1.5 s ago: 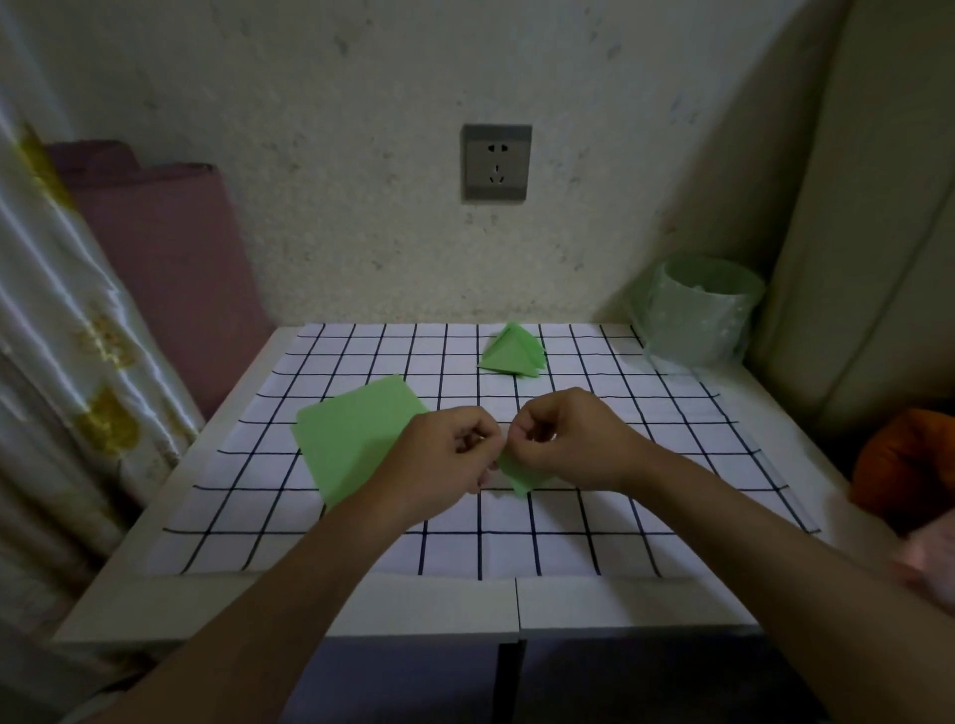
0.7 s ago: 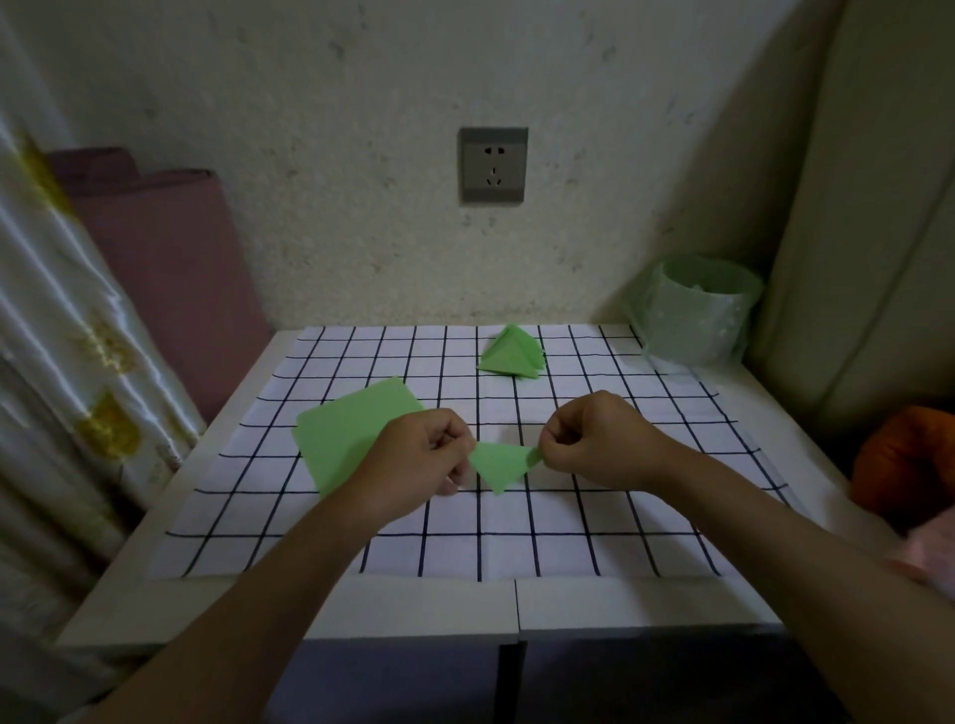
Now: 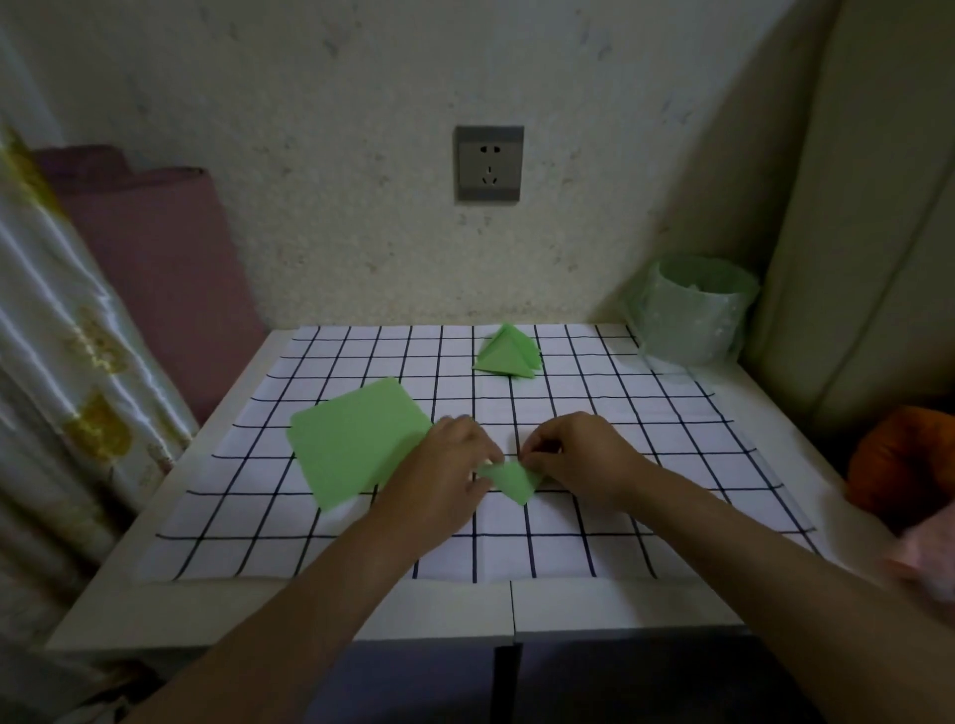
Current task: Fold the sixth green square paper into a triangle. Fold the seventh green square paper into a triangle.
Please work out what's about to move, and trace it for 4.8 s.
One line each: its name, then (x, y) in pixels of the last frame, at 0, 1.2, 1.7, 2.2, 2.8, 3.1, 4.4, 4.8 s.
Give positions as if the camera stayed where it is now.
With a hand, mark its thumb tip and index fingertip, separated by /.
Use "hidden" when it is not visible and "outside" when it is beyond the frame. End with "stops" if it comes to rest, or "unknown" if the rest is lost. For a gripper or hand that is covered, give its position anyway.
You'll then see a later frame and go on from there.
green origami paper: (512, 479) (512, 480) (519, 474) (511, 452) (498, 366) (503, 365) stops
left hand: (488, 479)/(498, 464) (517, 544)/(530, 482) (501, 477)/(511, 452) (488, 450)/(497, 437) (475, 373)/(477, 349) (487, 374)/(471, 332) (490, 361)/(483, 328) (447, 390)/(454, 368)
right hand: (526, 458)/(520, 463) (537, 503)/(532, 454) (529, 497)/(523, 444) (524, 436)/(536, 458) (517, 375)/(522, 372) (516, 378)/(530, 372) (525, 363)/(539, 337) (491, 386)/(490, 357)

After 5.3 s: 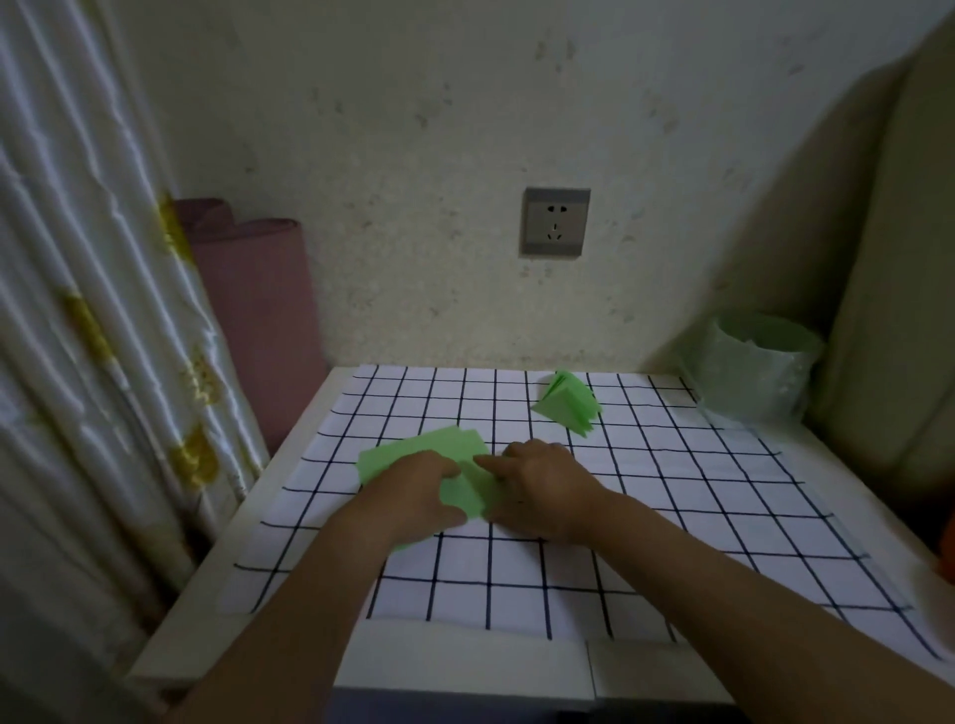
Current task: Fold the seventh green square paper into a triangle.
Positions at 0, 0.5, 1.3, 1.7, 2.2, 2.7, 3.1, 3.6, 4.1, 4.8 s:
green origami paper: (443, 452) (482, 505) (560, 515) (551, 521) (552, 508) (569, 487) (578, 488) (582, 484) (582, 482) (591, 534)
left hand: (468, 511)/(459, 457) (495, 537)/(491, 477) (557, 506)/(552, 476) (561, 459)/(568, 464) (563, 485)/(565, 483) (566, 470)/(578, 456) (573, 461)/(591, 437) (575, 454)/(572, 419) (572, 452)/(568, 416) (574, 498)/(574, 478)
right hand: (486, 507)/(478, 461) (506, 525)/(500, 479) (610, 546)/(604, 544) (583, 516)/(611, 523) (577, 505)/(587, 470) (594, 469)/(602, 477) (600, 460)/(587, 456) (611, 448)/(592, 455) (606, 449)/(591, 461) (603, 493)/(600, 500)

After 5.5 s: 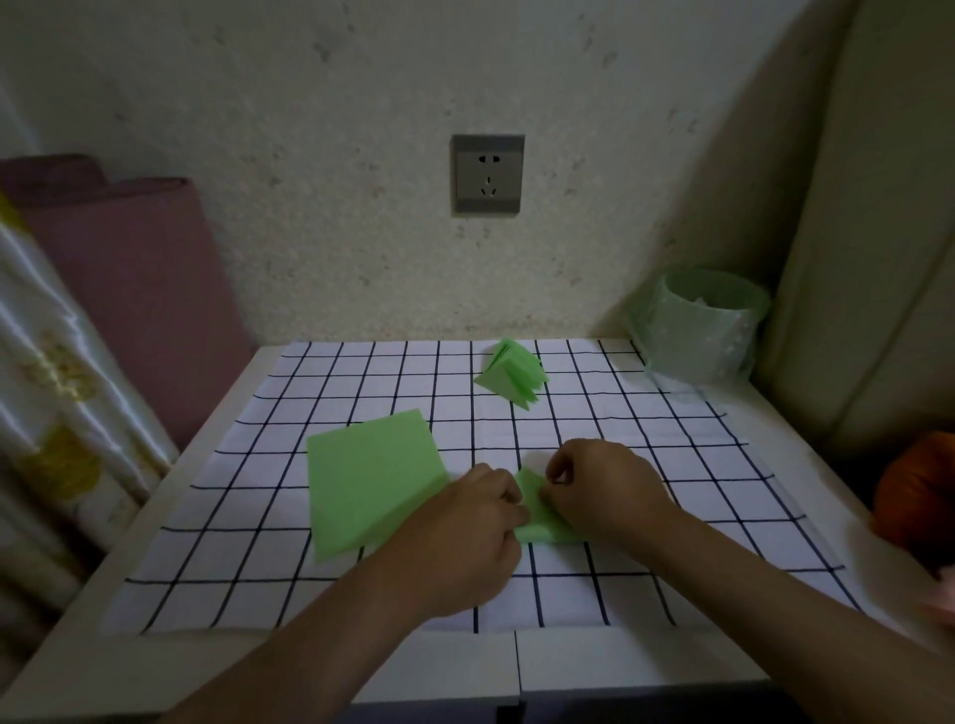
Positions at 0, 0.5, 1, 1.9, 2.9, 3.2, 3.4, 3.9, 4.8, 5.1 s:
green origami paper: (540, 517) (535, 509) (526, 497) (524, 513) (514, 528) (528, 513) (527, 516) (553, 527) (547, 515) (557, 485)
left hand: (515, 524)/(534, 510) (528, 565)/(544, 530) (532, 591)/(536, 551) (533, 594)/(536, 565) (427, 580)/(428, 577) (520, 590)/(527, 549) (553, 590)/(545, 572) (597, 608)/(584, 541) (551, 553)/(552, 516) (537, 476)/(547, 472)
right hand: (546, 481)/(548, 472) (539, 483)/(535, 487) (537, 521)/(540, 531) (554, 566)/(547, 576) (560, 573)/(556, 574) (558, 568)/(554, 571) (558, 578)/(548, 570) (643, 559)/(662, 564) (592, 545)/(600, 550) (582, 467)/(562, 439)

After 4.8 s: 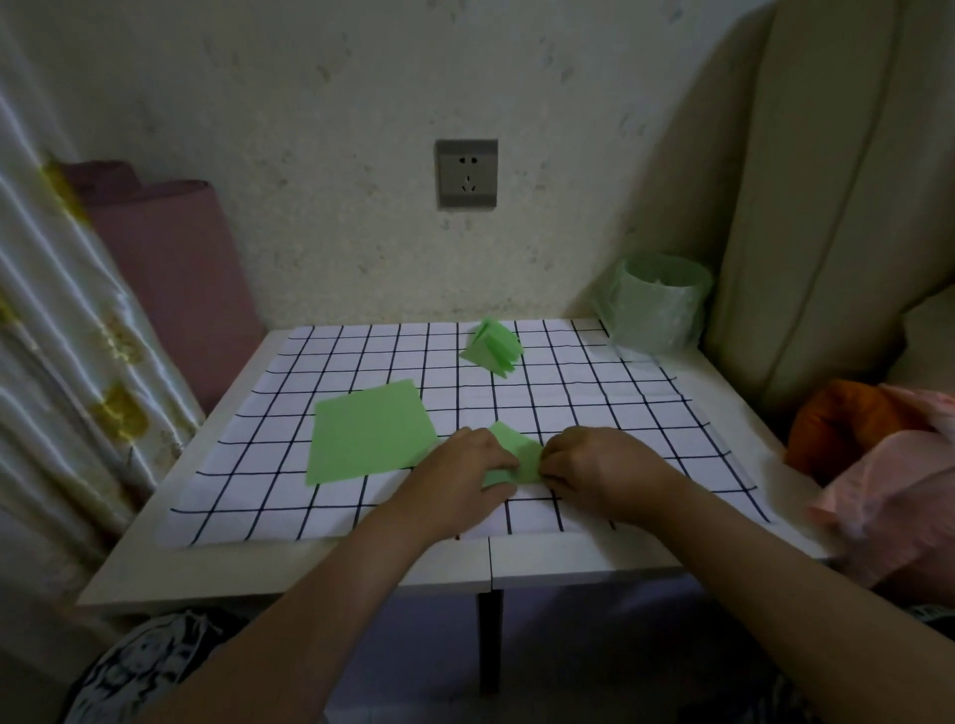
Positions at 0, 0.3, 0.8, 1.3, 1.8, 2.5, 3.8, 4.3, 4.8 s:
green origami paper: (516, 454) (522, 427) (487, 395) (492, 387) (493, 403) (509, 438) (506, 469) (497, 453) (506, 461)
left hand: (518, 482)/(521, 455) (505, 419)/(514, 417) (467, 394)/(480, 389) (488, 404)/(499, 387) (472, 392)/(468, 352) (473, 414)/(487, 398) (471, 448)/(493, 446) (491, 486)/(495, 487) (491, 494)/(497, 487)
right hand: (552, 476)/(560, 482) (541, 411)/(526, 390) (517, 432)/(503, 404) (508, 385)/(509, 393) (507, 394)/(502, 372) (510, 422)/(508, 430) (492, 447)/(508, 446) (501, 458)/(509, 457) (546, 519)/(519, 485)

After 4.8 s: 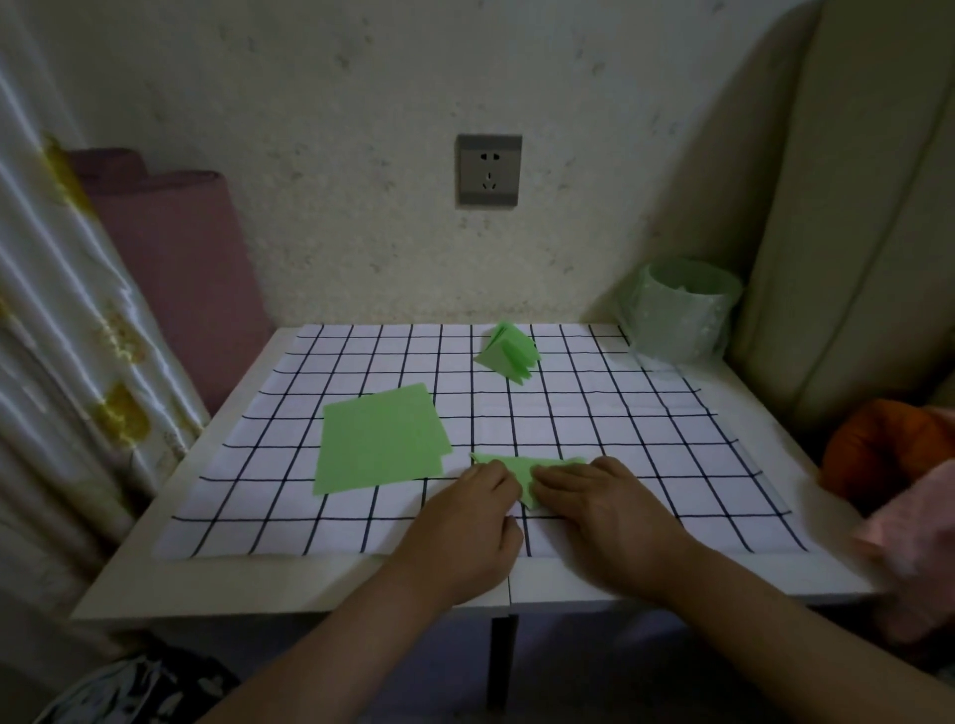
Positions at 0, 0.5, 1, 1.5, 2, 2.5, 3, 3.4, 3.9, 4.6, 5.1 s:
green origami paper: (525, 476) (534, 471) (543, 473) (549, 470) (543, 474) (533, 478) (542, 483) (526, 473) (517, 401) (531, 395) (538, 401)
left hand: (511, 513)/(516, 504) (525, 513)/(544, 492) (551, 520)/(557, 491) (571, 518)/(568, 474) (556, 522)/(560, 488) (524, 535)/(539, 508) (548, 501)/(546, 472) (536, 499)/(527, 472) (492, 396)/(498, 396) (508, 408)/(516, 401) (517, 411)/(521, 392)
right hand: (567, 539)/(538, 502) (572, 515)/(524, 488) (582, 484)/(556, 469) (608, 478)/(588, 471) (578, 493)/(556, 478) (575, 489)/(560, 479) (566, 488)/(551, 475) (559, 466)/(559, 470) (578, 390)/(543, 358) (538, 393)/(536, 400) (541, 398)/(543, 368)

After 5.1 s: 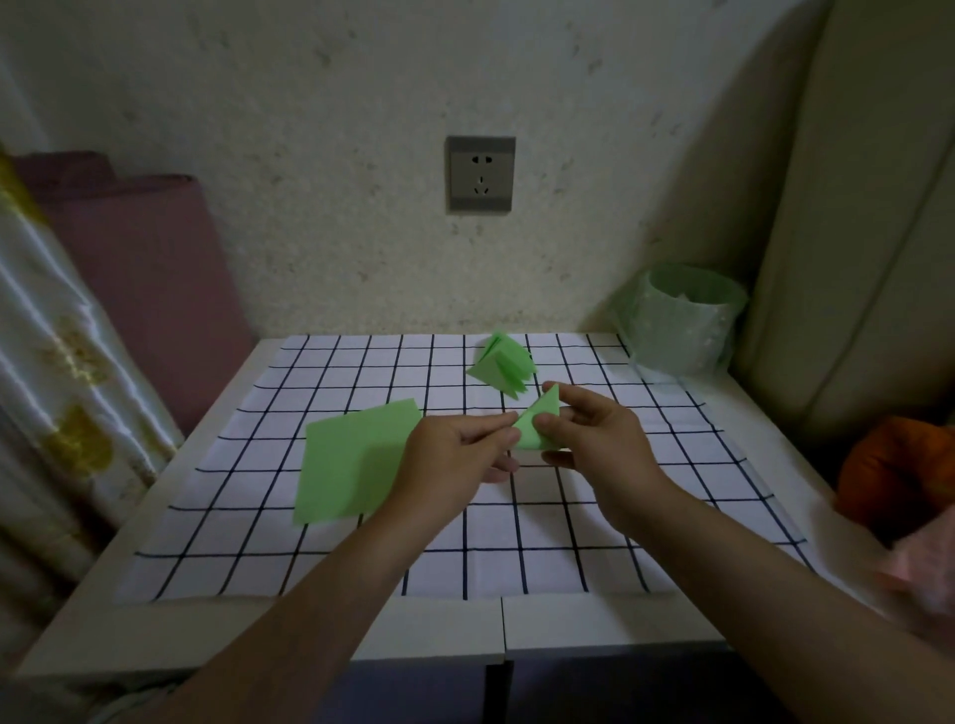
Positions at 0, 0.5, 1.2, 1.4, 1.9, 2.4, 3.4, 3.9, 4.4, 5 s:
green origami paper: (534, 422) (531, 429) (527, 425) (526, 429) (521, 467) (515, 433) (529, 438) (521, 433) (520, 474) (517, 493)
left hand: (512, 433)/(516, 413) (502, 428)/(510, 402) (497, 417)/(501, 406) (497, 418)/(499, 410) (504, 450)/(509, 438) (492, 417)/(492, 417) (511, 439)/(517, 451) (507, 445)/(509, 448) (513, 508)/(517, 473) (505, 513)/(512, 514)
right hand: (538, 419)/(539, 386) (551, 404)/(540, 407) (557, 401)/(545, 396) (556, 405)/(544, 397) (545, 446)/(535, 448) (545, 424)/(536, 423) (533, 430)/(531, 429) (540, 439)/(541, 443) (556, 477)/(536, 470) (564, 521)/(533, 506)

